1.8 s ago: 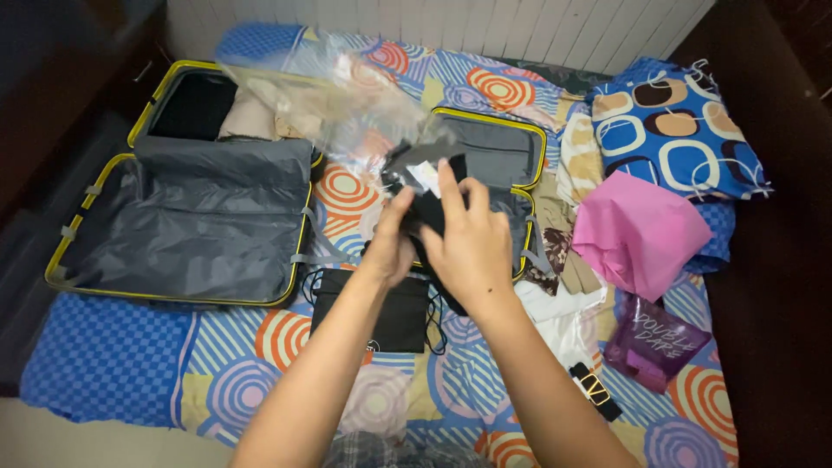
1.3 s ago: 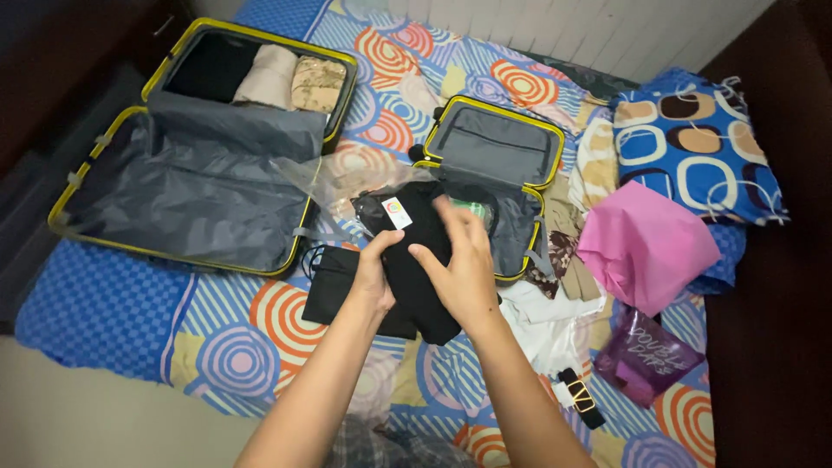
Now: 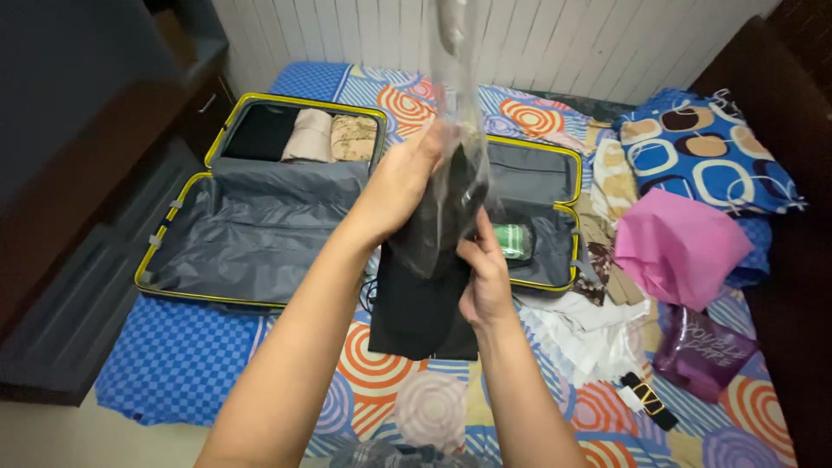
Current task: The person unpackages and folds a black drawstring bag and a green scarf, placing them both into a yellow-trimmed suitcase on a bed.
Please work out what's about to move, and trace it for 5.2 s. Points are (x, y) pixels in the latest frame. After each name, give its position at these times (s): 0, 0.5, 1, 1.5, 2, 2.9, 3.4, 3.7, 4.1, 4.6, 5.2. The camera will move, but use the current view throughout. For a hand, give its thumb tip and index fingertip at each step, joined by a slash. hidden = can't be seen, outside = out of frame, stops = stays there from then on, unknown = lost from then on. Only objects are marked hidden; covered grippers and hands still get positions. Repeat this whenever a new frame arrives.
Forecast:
folded black cloth: (429, 254) (468, 244) (472, 240) (464, 233) (452, 230) (449, 227) (442, 253) (437, 274) (440, 278) (441, 275) (486, 190)
clear plastic bag with gold logo: (452, 124) (404, 108) (411, 138) (429, 143) (432, 132) (441, 117) (427, 201) (429, 237) (436, 256) (441, 273) (477, 168)
left hand: (436, 133)/(441, 147) (426, 189)/(458, 186) (481, 220)/(462, 197) (459, 213)/(455, 206) (439, 207)/(445, 211) (417, 198)/(438, 203) (394, 222)/(427, 228) (399, 260)/(413, 263) (405, 272)/(409, 280) (402, 252)/(406, 257) (441, 218)/(424, 169)
right hand: (461, 244)/(468, 198) (487, 215)/(521, 157) (488, 202)/(522, 161) (497, 175)/(502, 174) (490, 187)/(498, 185) (494, 197)/(501, 165) (477, 227)/(474, 216) (472, 253)/(471, 249) (467, 263)/(468, 262) (482, 250)/(477, 254) (549, 70)/(520, 55)

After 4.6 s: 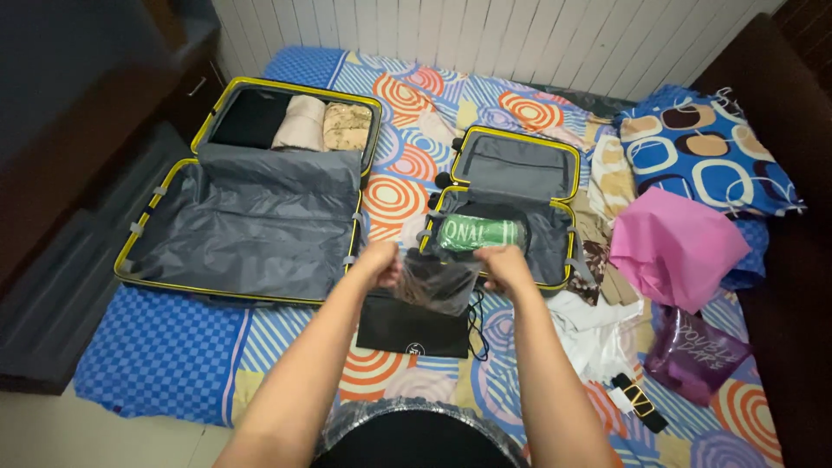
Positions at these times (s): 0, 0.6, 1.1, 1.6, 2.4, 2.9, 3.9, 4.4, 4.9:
folded black cloth: (435, 279) (488, 198) (494, 194) (487, 218) (403, 227) (140, 299) outside outside outside
clear plastic bag with gold logo: (435, 277) (479, 175) (495, 166) (490, 188) (399, 211) (130, 265) outside outside outside
left hand: (396, 255)/(400, 260) (438, 224)/(421, 171) (471, 203)/(471, 177) (442, 137)/(450, 141) (327, 166)/(347, 179) outside outside outside outside
right hand: (479, 254)/(474, 258) (562, 70)/(531, 53) (590, 165)/(558, 126) (554, 159)/(536, 156) (472, 137)/(459, 148) (213, 185)/(209, 194) outside outside outside

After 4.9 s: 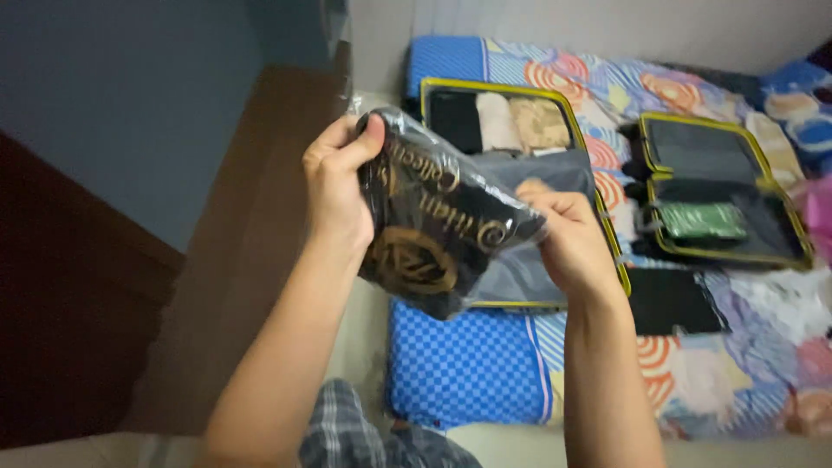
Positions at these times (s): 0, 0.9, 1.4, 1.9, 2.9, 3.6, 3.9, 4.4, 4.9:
folded black cloth: (429, 218) (413, 95) (444, 93) (537, 10) (512, 123) (522, 140) (521, 157) stops
clear plastic bag with gold logo: (429, 214) (414, 94) (443, 90) (537, 10) (513, 123) (522, 140) (521, 157) stops
left hand: (373, 120)/(379, 127) (395, 28)/(410, 46) (455, 66)/(469, 82) outside (462, 89)/(464, 96) (506, 146)/(524, 141) (495, 172)/(518, 172) (495, 171)/(525, 176) (480, 153)/(494, 157)
right hand: (521, 211)/(503, 212) (444, 85)/(443, 95) (437, 72)/(478, 43) (569, 9)/(567, 17) (513, 129)/(521, 139) (520, 154)/(541, 158) (523, 168)/(547, 173) (525, 172)/(544, 184) (500, 169)/(512, 191)

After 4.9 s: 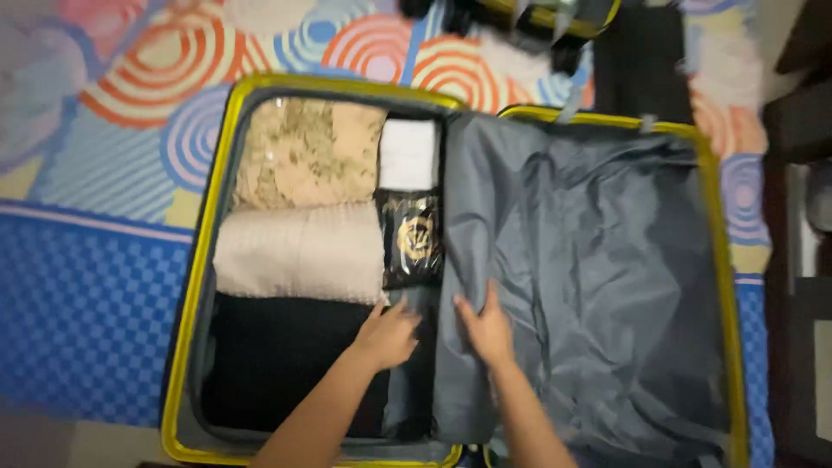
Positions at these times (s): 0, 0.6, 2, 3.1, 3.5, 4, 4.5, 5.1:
left hand: (412, 337)/(419, 303) outside unknown
right hand: (458, 300)/(496, 278) outside outside outside outside outside outside outside

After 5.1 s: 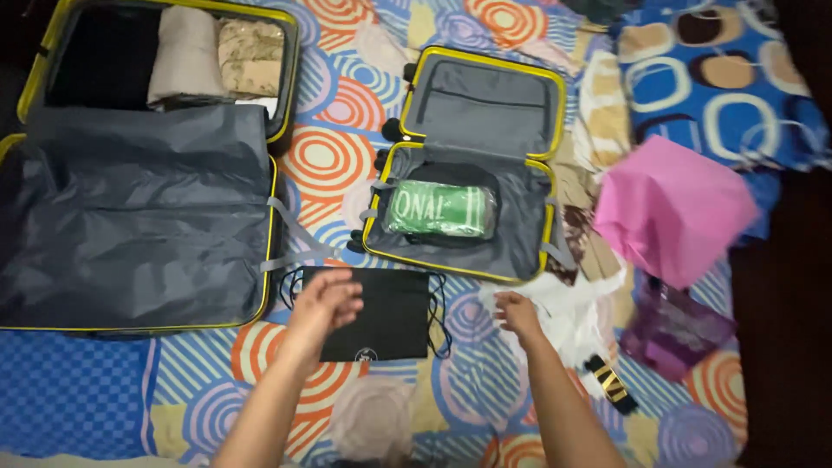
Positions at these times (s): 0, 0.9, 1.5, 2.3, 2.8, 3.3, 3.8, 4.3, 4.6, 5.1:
green scarf in clear plastic bag: (441, 211) (382, 254) (382, 322) (340, 333) (341, 371) (348, 357) (359, 346) (363, 316) (351, 328) (342, 351)
left hand: (346, 288)/(350, 275) (319, 300)/(356, 309) (227, 344)/(260, 325) (139, 377)/(165, 335) (144, 398)/(183, 342) (140, 334)/(197, 312) (355, 403)/(352, 346) (316, 331)/(334, 323) (307, 329)/(341, 340) (286, 302)/(247, 252)
right hand: (500, 304)/(495, 297) (428, 289)/(426, 283) (475, 386)/(483, 353) (484, 395)/(489, 391) (507, 396)/(500, 401) (515, 405)/(502, 364) (385, 369)/(368, 333) (408, 349)/(391, 313) (299, 440)/(308, 401) (336, 444)/(347, 442)

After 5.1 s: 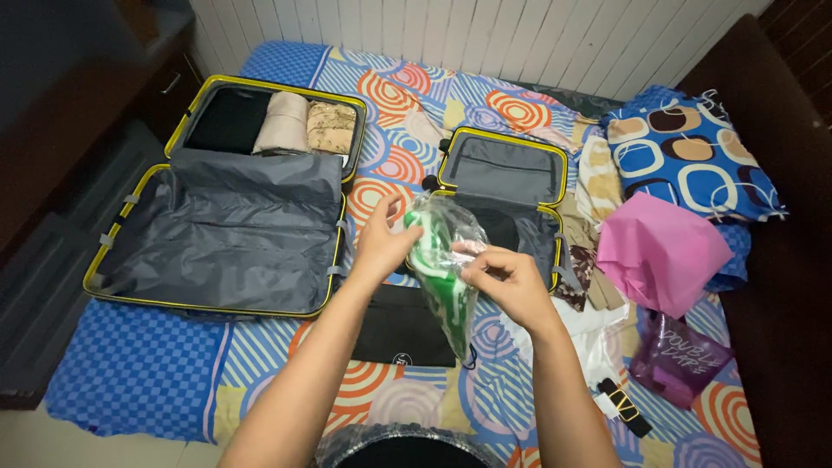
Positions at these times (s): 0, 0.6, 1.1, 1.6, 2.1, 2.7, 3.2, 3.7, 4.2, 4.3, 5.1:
green scarf in clear plastic bag: (445, 266) (435, 269) (487, 257) (424, 225) (389, 223) (427, 322) (450, 307) (447, 310) (435, 280) (446, 281) (444, 336)
left hand: (421, 225)/(398, 200) (417, 228)/(418, 220) (395, 241)/(416, 243) (395, 258)/(402, 234) (349, 259)/(354, 226) (404, 256)/(413, 261) (380, 282)/(388, 282) (381, 307)/(384, 307) (443, 316)/(436, 296) (440, 312)/(438, 299) (446, 293)/(445, 299)
right hand: (465, 273)/(468, 280) (475, 230)/(475, 232) (538, 194)/(530, 196) (646, 205)/(640, 203) (549, 231)/(536, 227) (432, 258)/(425, 260) (495, 340)/(508, 333) (508, 321)/(515, 322) (449, 292)/(447, 298) (469, 276)/(469, 282) (505, 268)/(514, 275)

